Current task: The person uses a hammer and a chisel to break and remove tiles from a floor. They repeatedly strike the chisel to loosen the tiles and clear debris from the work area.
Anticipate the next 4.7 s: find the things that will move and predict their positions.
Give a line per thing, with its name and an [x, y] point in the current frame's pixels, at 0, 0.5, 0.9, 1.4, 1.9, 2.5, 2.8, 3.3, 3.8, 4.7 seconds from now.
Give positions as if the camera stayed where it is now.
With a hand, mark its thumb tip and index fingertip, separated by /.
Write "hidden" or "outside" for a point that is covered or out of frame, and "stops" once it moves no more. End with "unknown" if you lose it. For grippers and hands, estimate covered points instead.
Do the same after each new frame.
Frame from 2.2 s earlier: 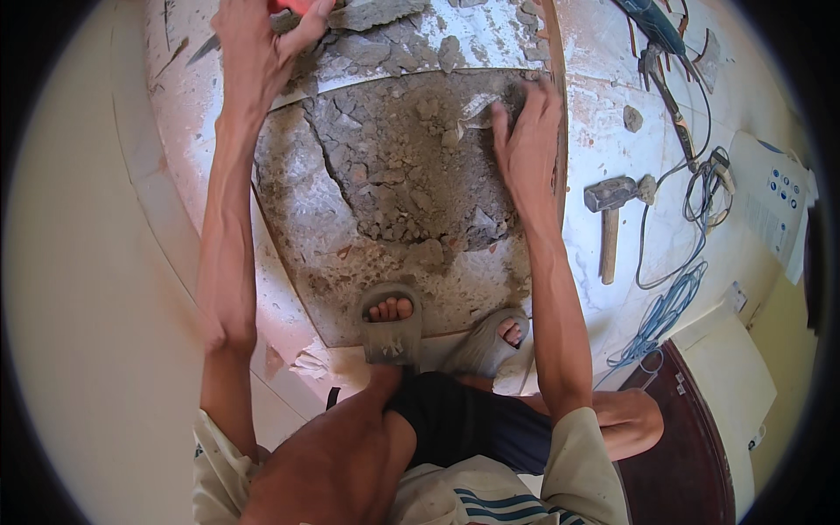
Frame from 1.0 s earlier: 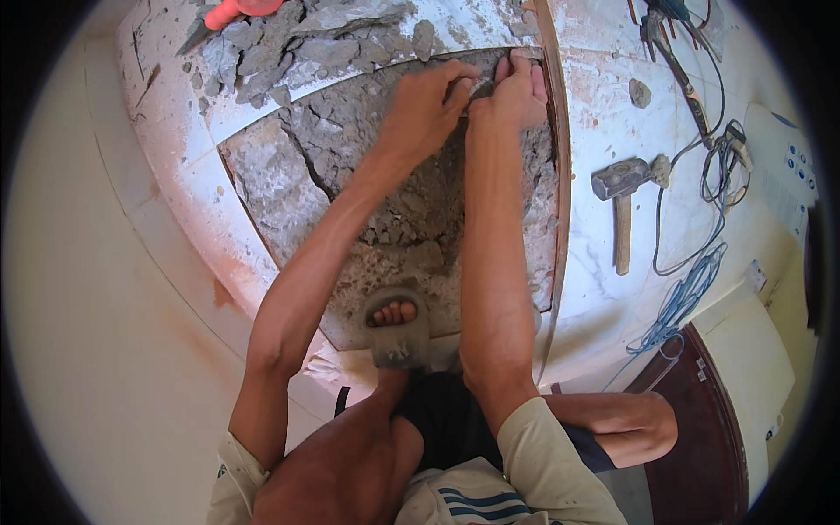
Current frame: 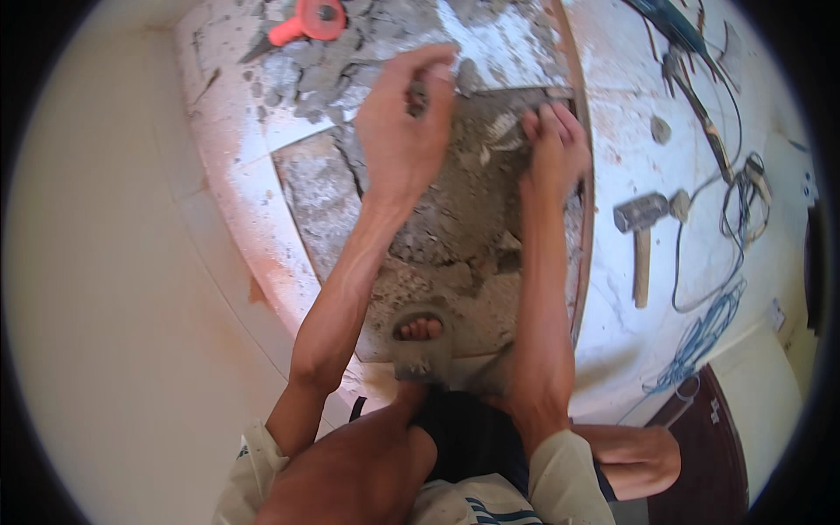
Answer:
chisel with red-orange grip and hand guard: [289, 30] [254, 42] [316, 218] [542, 213] [562, 166] [585, 150] [596, 145] [602, 137] [606, 130] [593, 154]
club hammer with wooden handle: [642, 230] [641, 219] [645, 241] [609, 334] [598, 353] [642, 384] [651, 296] [646, 242] [671, 243] [657, 289]
left hand: [440, 70]/[429, 52] [287, 37]/[268, 27] [264, 258]/[271, 186] [534, 196]/[563, 189] [553, 146]/[585, 146] [567, 124]/[590, 126] [584, 119]/[602, 118] [586, 122]/[602, 123] [589, 106]/[604, 118] [580, 128]/[595, 129]
right hand: [550, 109]/[556, 107] [630, 231]/[659, 228] [625, 255]/[628, 258] [573, 346]/[577, 340] [558, 367]/[580, 355] [595, 356]/[606, 339] [612, 303]/[609, 303] [610, 269]/[601, 280] [643, 260]/[625, 273] [634, 309]/[610, 323]

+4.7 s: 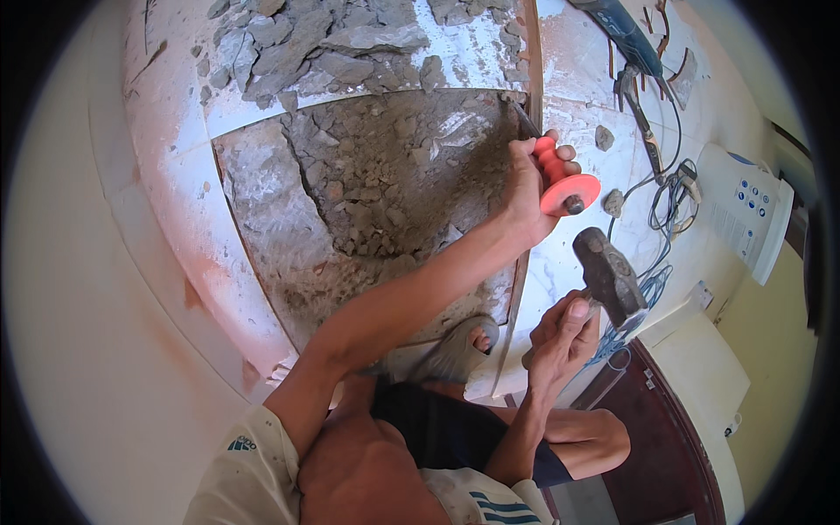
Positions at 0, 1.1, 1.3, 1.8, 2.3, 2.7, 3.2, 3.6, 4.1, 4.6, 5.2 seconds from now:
chisel with red-orange grip and hand guard: [550, 163] [527, 173] [535, 162] [562, 135] [556, 144] [521, 182] [533, 162] [552, 147] [572, 136] [586, 120] [500, 187]
club hammer with wooden handle: [604, 282] [600, 268] [608, 282] [623, 226] [637, 217] [603, 270] [582, 279] [599, 246] [607, 239] [642, 252] [600, 231]
left hand: [540, 138]/[553, 140] [524, 141]/[539, 159] [526, 123]/[543, 141] [544, 105]/[556, 113] [529, 127]/[553, 130] [520, 149]/[535, 170] [531, 126]/[543, 144] [534, 112]/[547, 122] [542, 106]/[556, 107] [556, 97]/[571, 99] [513, 193]/[493, 196]
right hand: [585, 299]/[560, 310] [580, 282]/[560, 290] [584, 297]/[564, 306] [599, 249]/[578, 264] [619, 237]/[596, 246] [585, 285]/[562, 296] [562, 297]/[542, 313] [569, 263]/[553, 281] [583, 248]/[563, 263] [623, 267]/[599, 278] [579, 241]/[570, 252]

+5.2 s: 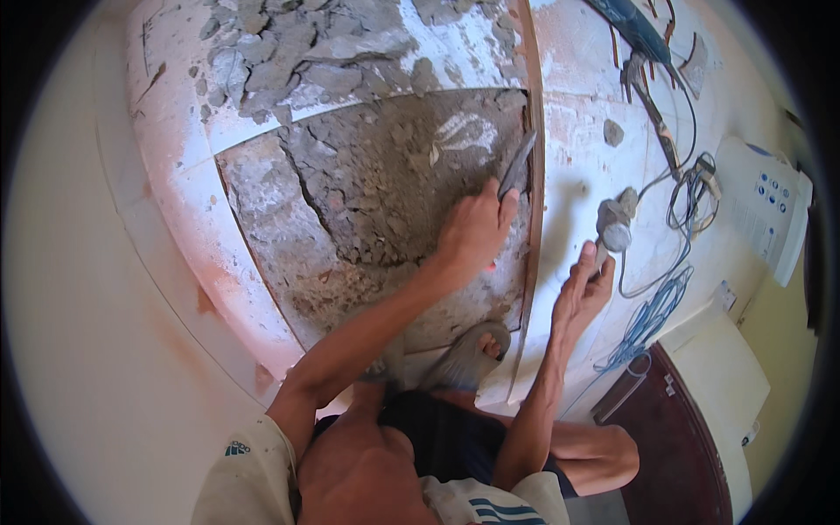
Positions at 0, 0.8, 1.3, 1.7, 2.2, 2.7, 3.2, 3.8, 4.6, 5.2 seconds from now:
chisel with red-orange grip and hand guard: [505, 190] [506, 105] [491, 96] [298, 43] [271, 98] [464, 184] [476, 175] [482, 168] [489, 175] [486, 198]
club hammer with wooden handle: [612, 234] [589, 220] [584, 223] [584, 223] [584, 223] [589, 231] [565, 346] [504, 272] [524, 294] [542, 313]
left hand: [518, 195]/[499, 199] [504, 123]/[489, 104] [494, 104]/[476, 87] outside [287, 47]/[301, 56] [463, 160]/[479, 167] [473, 140]/[487, 153] [475, 127]/[490, 137] [485, 138]/[499, 149] [481, 164]/[502, 180]
right hand: [589, 245]/[581, 256] [576, 231]/[589, 242] [471, 205]/[491, 180] [399, 153]/[427, 120] [459, 196]/[480, 175] [564, 252]/[562, 257] [509, 326]/[501, 313] [477, 293]/[459, 310] [495, 310]/[472, 315] [508, 327]/[485, 318]

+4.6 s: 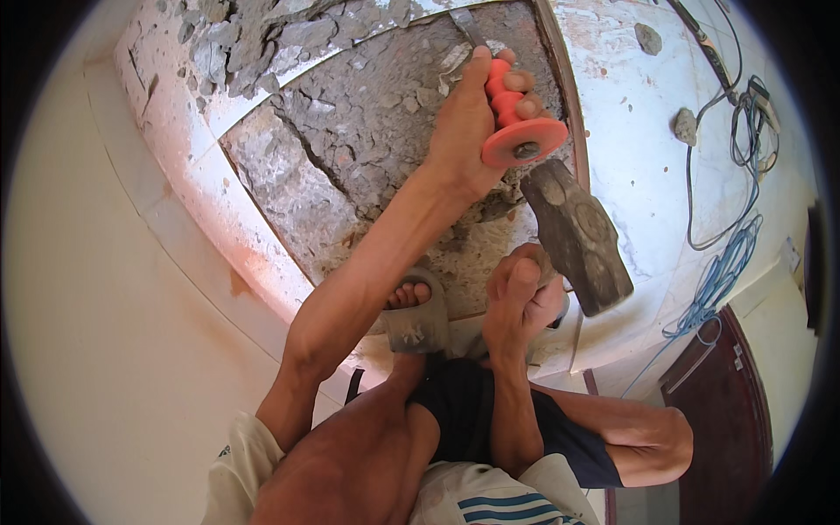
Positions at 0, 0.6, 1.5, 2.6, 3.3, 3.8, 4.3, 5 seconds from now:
chisel with red-orange grip and hand guard: [504, 94] [509, 125] [503, 108] [526, 90] [487, 106] [490, 100] [486, 98] [512, 113]
club hammer with wooden handle: [571, 240] [594, 264] [589, 259] [610, 278] [572, 260] [623, 276] [583, 233] [607, 265]
left hand: [487, 51]/[508, 62] [493, 84]/[524, 101] [485, 65]/[518, 76] [498, 46]/[526, 65] [462, 57]/[495, 73] [463, 57]/[491, 71] [459, 53]/[490, 69] [491, 65]/[524, 85]
right hand: [532, 262]/[510, 271] [547, 283]/[524, 274] [558, 278]/[526, 280] [532, 256]/[517, 268] [529, 287]/[499, 296] [570, 303]/[541, 290] [536, 258]/[509, 283] [561, 288]/[525, 284]

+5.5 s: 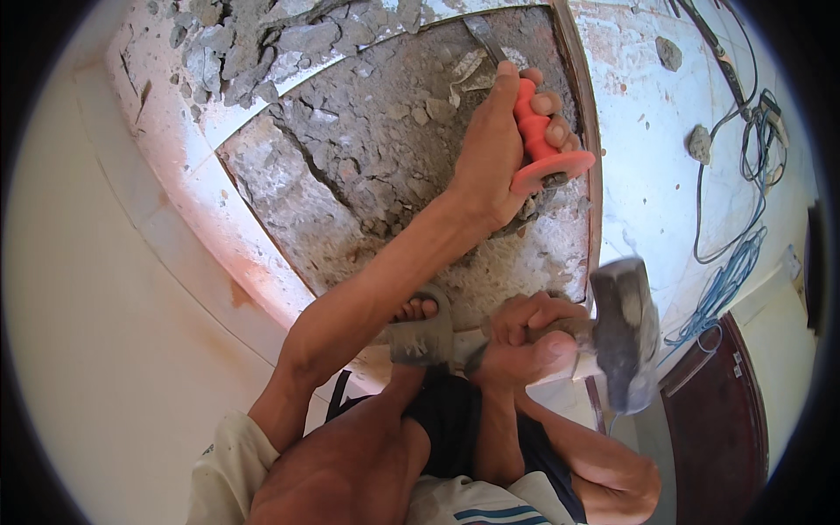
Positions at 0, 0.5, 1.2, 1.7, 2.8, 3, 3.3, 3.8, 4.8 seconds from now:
chisel with red-orange grip and hand guard: [529, 118] [535, 122] [535, 114] [470, 144] [170, 93] [181, 161] [166, 183] [162, 184] [165, 200]
club hammer with wooden handle: [616, 336] [560, 232] [566, 236] [619, 260] [668, 167] stops
left hand: [499, 64]/[535, 84] [502, 72]/[531, 86] [506, 68]/[538, 85] [495, 117]/[490, 138] [218, 20]/[208, 42] [198, 102]/[213, 121] [196, 142]/[197, 153] [188, 153]/[179, 156] [157, 77]/[162, 55]
right hand: [560, 328]/[531, 313] [521, 253]/[497, 268] [525, 276]/[497, 280] [584, 274]/[566, 287] [377, 136]/[397, 90] [358, 183]/[361, 142] [368, 186]/[365, 143] [307, 90]/[334, 58] outside

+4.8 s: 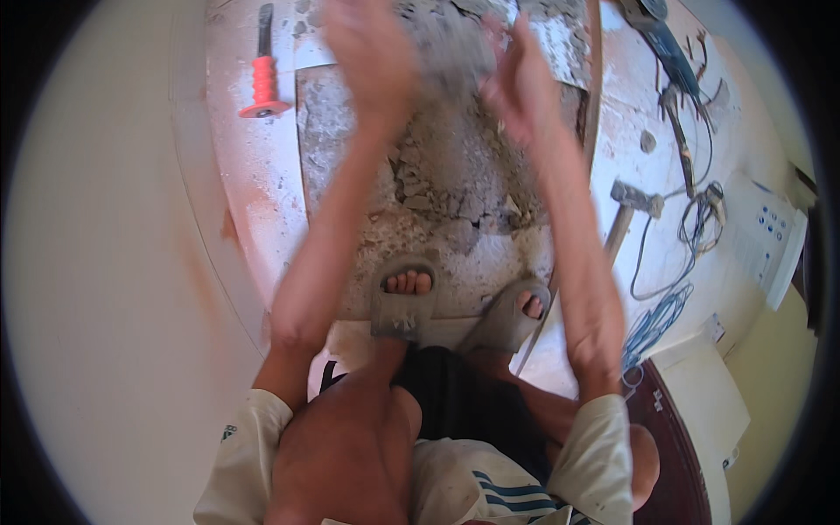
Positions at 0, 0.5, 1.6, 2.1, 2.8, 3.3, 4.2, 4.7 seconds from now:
chisel with red-orange grip and hand guard: [264, 74] [244, 89] [556, 271] [573, 254] [582, 241] [578, 239] [572, 228] [557, 234]
club hammer with wooden handle: [629, 211] [629, 211] [627, 323] [593, 342] [598, 324] [611, 392] [592, 301] [591, 315]
left hand: outside [256, 65]/[247, 79] [566, 246]/[573, 255] [577, 227]/[581, 236] [584, 219]/[588, 226] [579, 216]/[582, 218] [574, 210]/[579, 215] [567, 213]/[569, 217]
right hand: [515, 28]/[480, 29] [613, 223]/[631, 215] [602, 334]/[603, 322] [574, 348]/[580, 339] [574, 342]/[579, 340] [573, 353]/[575, 346] [572, 315]/[570, 311] [563, 325]/[564, 318]

